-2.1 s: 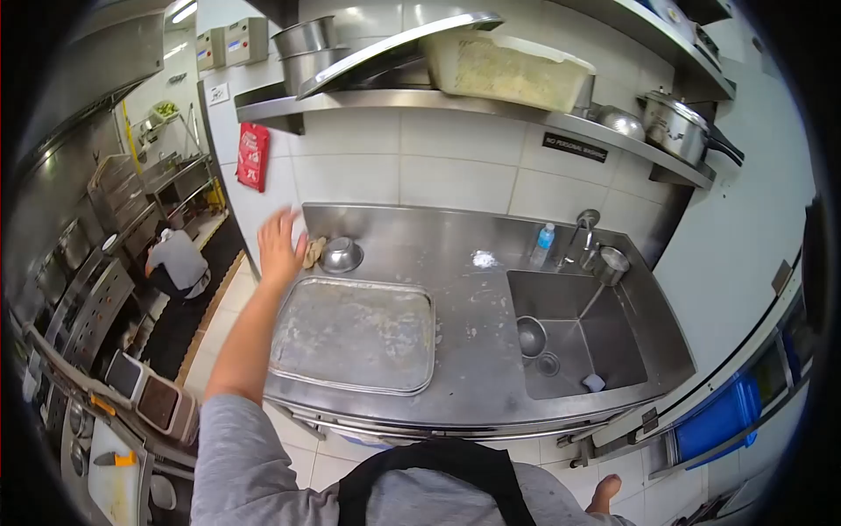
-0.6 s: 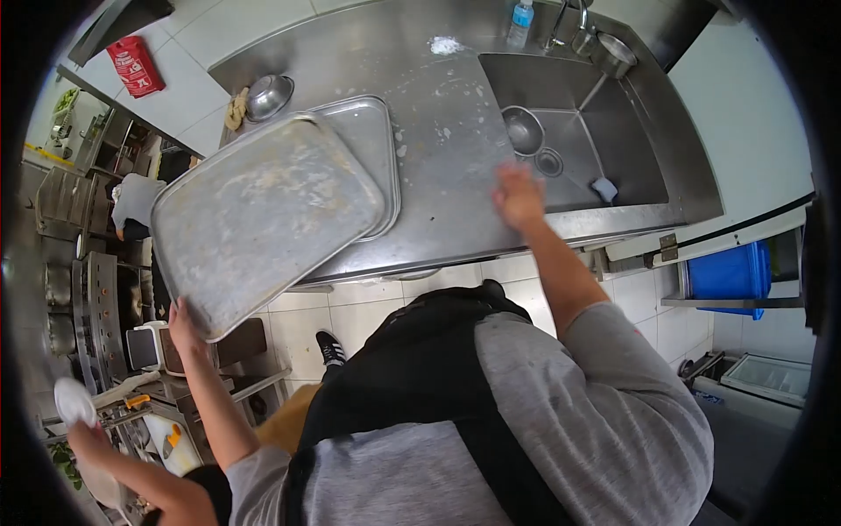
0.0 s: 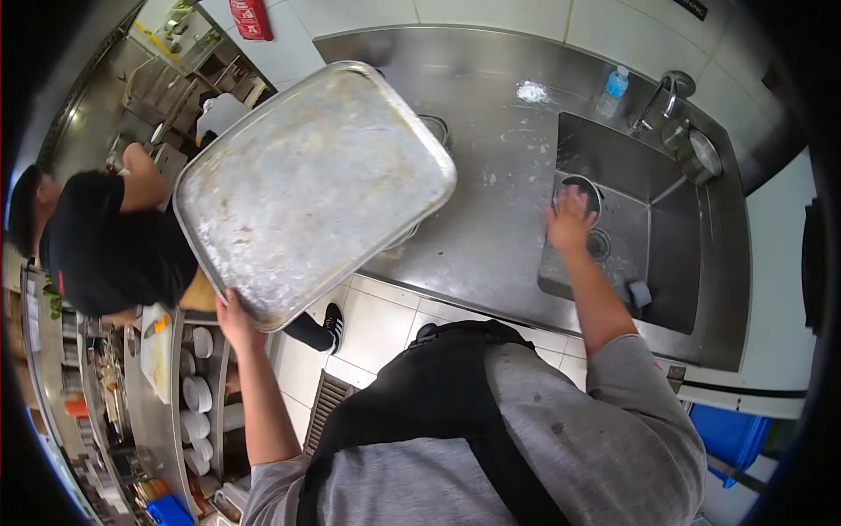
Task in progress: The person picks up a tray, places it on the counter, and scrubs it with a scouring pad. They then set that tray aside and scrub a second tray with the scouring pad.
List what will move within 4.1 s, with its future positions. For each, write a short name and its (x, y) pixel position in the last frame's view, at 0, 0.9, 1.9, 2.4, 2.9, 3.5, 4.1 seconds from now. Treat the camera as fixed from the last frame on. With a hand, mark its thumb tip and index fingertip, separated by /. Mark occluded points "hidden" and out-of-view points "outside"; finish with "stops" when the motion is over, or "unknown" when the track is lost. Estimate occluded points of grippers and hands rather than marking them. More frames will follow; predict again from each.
stained metal baking tray: (311, 188) (529, 230) (486, 219) (494, 218) stops
blue scouring pad with steel wool: (640, 293) (640, 293) (625, 281) (651, 216) (639, 213) (607, 231) (529, 242)
left hand: (229, 288)/(229, 278) (486, 327)/(500, 283) (495, 289)/(485, 287) (593, 242)/(596, 228) (631, 212)/(613, 193) (612, 244)/(587, 233) (484, 282)/(468, 251)
right hand: (550, 211)/(561, 192) (636, 235)/(644, 233) (626, 296)/(631, 278) (654, 217)/(636, 215) (641, 219)/(629, 207) (602, 244)/(600, 213) (531, 253)/(522, 223)

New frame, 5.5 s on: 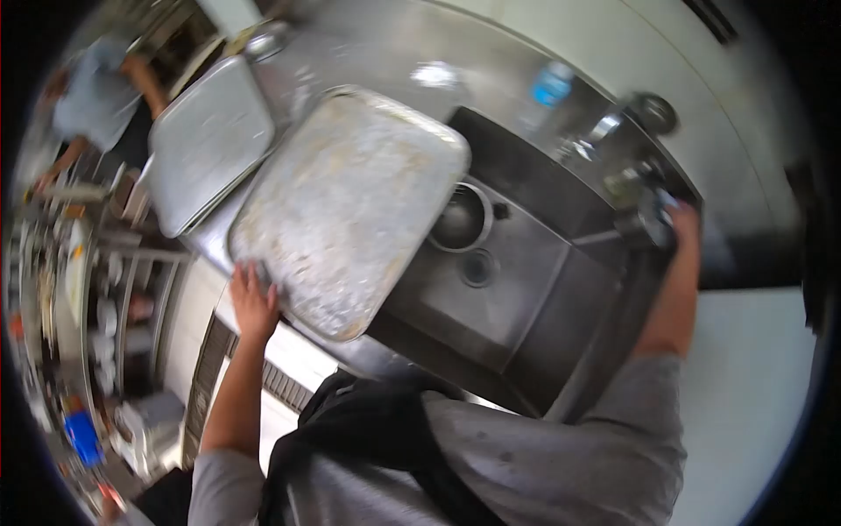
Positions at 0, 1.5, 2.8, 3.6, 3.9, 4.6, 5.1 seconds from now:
blue scouring pad with steel wool: (668, 204) (316, 147) (433, 68) (332, 121) (318, 140) (316, 117) (313, 108)
left hand: (272, 287)/(251, 261) (249, 238)/(249, 207) (248, 239)/(251, 205) (258, 207)/(257, 184) stops
right hand: (666, 204)/(673, 200) (315, 154)/(320, 134) (428, 70)/(436, 62) (332, 132)/(332, 117) (319, 150)/(316, 135) (317, 125)/(316, 109) (314, 118)/(315, 106)

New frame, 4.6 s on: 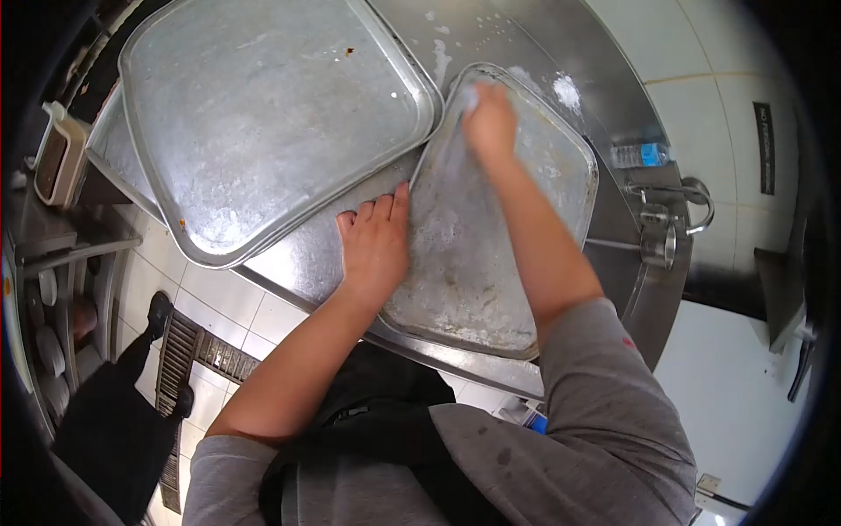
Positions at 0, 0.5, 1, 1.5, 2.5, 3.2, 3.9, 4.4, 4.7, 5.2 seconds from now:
blue scouring pad with steel wool: (472, 100) (472, 85) (435, 181) (485, 151) (465, 188) (495, 177) (516, 146) (464, 212) (458, 133) (459, 111)
right hand: (471, 110)/(473, 88) (472, 100)/(474, 84) (445, 168)/(447, 147) (487, 164)/(490, 140) (465, 199)/(465, 178) (499, 188)/(501, 168) (517, 158)/(517, 140) (470, 221)/(462, 198) (459, 146)/(458, 123) (456, 119)/(463, 105)

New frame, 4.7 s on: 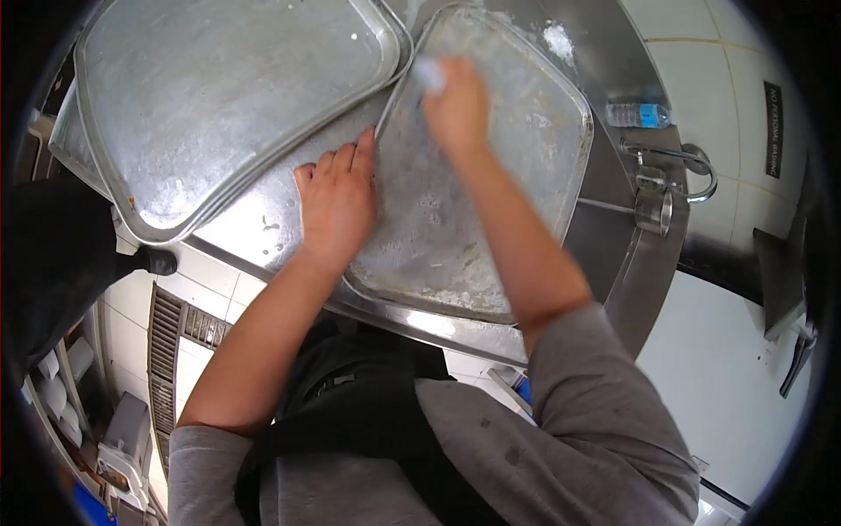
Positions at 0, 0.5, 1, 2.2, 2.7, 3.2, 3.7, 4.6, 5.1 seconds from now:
blue scouring pad with steel wool: (431, 76) (432, 52) (455, 12) (432, 50) (400, 129) (413, 104) (417, 146) (427, 59) (424, 74)
right hand: (432, 90)/(431, 66) (428, 61)/(437, 46) (453, 20)/(468, 8) (427, 64)/(435, 49) (408, 125)/(411, 105) (415, 120)/(416, 100) (420, 159)/(414, 136) (420, 80)/(426, 58) (422, 83)/(428, 70)

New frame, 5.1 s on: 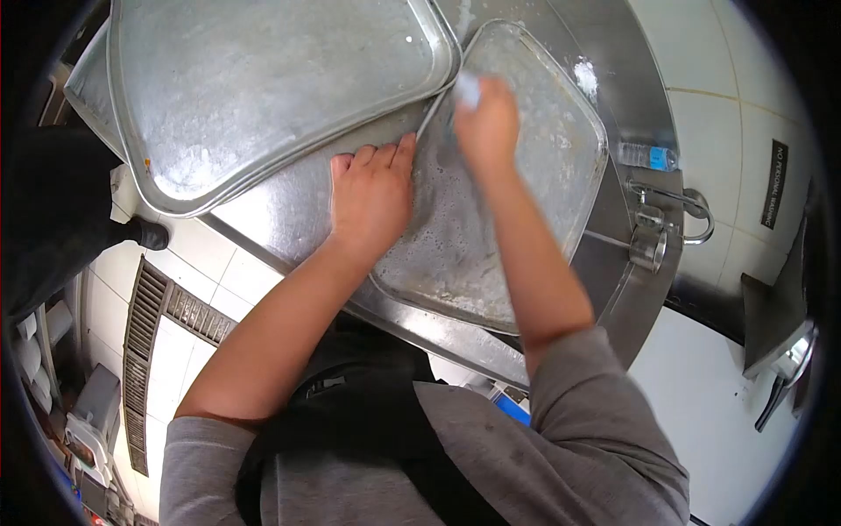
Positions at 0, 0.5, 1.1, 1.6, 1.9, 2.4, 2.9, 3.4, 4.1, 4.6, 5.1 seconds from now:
stained metal baking tray: (497, 179) (498, 178) (499, 178) (509, 175) (509, 175) (510, 183) (517, 183) (516, 181) (519, 178) (511, 181) (509, 188)
blue scouring pad with steel wool: (468, 91) (470, 83) (489, 114) (505, 122) (502, 172) (561, 104) (530, 165) (553, 152) (591, 86) (528, 151) (537, 111)
right hand: (464, 99)/(472, 87) (464, 86)/(473, 71) (486, 123)/(495, 105) (503, 131)/(511, 118) (500, 174)/(506, 157) (548, 111)/(555, 98) (548, 156)/(559, 145) (550, 159)/(560, 147) (588, 85)/(599, 82) (529, 153)/(533, 143) (536, 121)/(539, 104)

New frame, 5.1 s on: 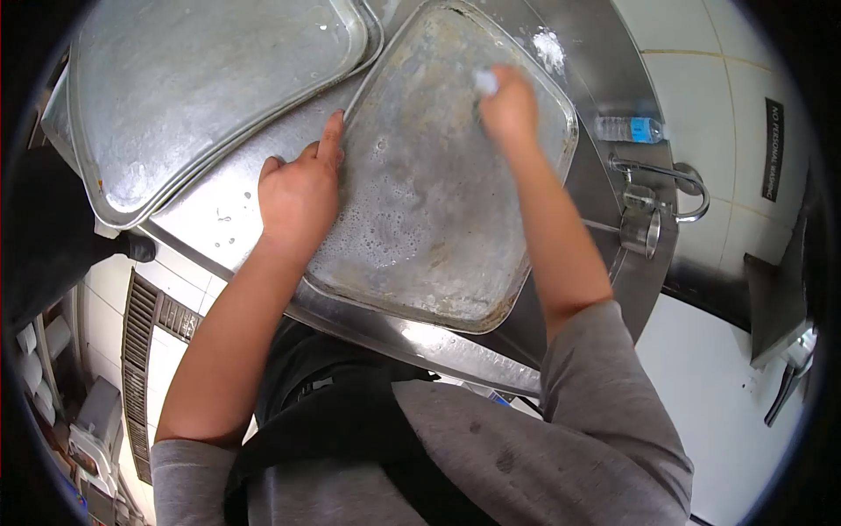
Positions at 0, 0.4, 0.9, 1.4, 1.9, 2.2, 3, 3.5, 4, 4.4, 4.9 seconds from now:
stained metal baking tray: (445, 167) (445, 163) (440, 160) (444, 157) (449, 150) (452, 150) (501, 224) (475, 220) (504, 244) (491, 250) (465, 211)
blue scouring pad with steel wool: (486, 84) (473, 126) (472, 78) (414, 47) (389, 88) (385, 95) (573, 349) (494, 321) (540, 297) (534, 299) (425, 164)
left hand: (331, 156)/(337, 114) (331, 155)/(338, 117) (332, 155)/(338, 115) (334, 156)/(339, 116) (333, 155)/(337, 115) (331, 151)/(336, 112) (336, 186)/(371, 140) (340, 280)/(356, 233) (444, 368)/(452, 338) (341, 248)/(353, 202) (300, 194)/(304, 152)
right hand: (486, 95)/(488, 77) (476, 132)/(470, 112) (475, 90)/(470, 70) (417, 57)/(415, 40) (394, 96)/(391, 73) (404, 83)/(405, 63) (599, 336)/(582, 329) (517, 311)/(507, 302) (558, 285)/(547, 275) (532, 304)/(547, 289) (438, 173)/(440, 155)

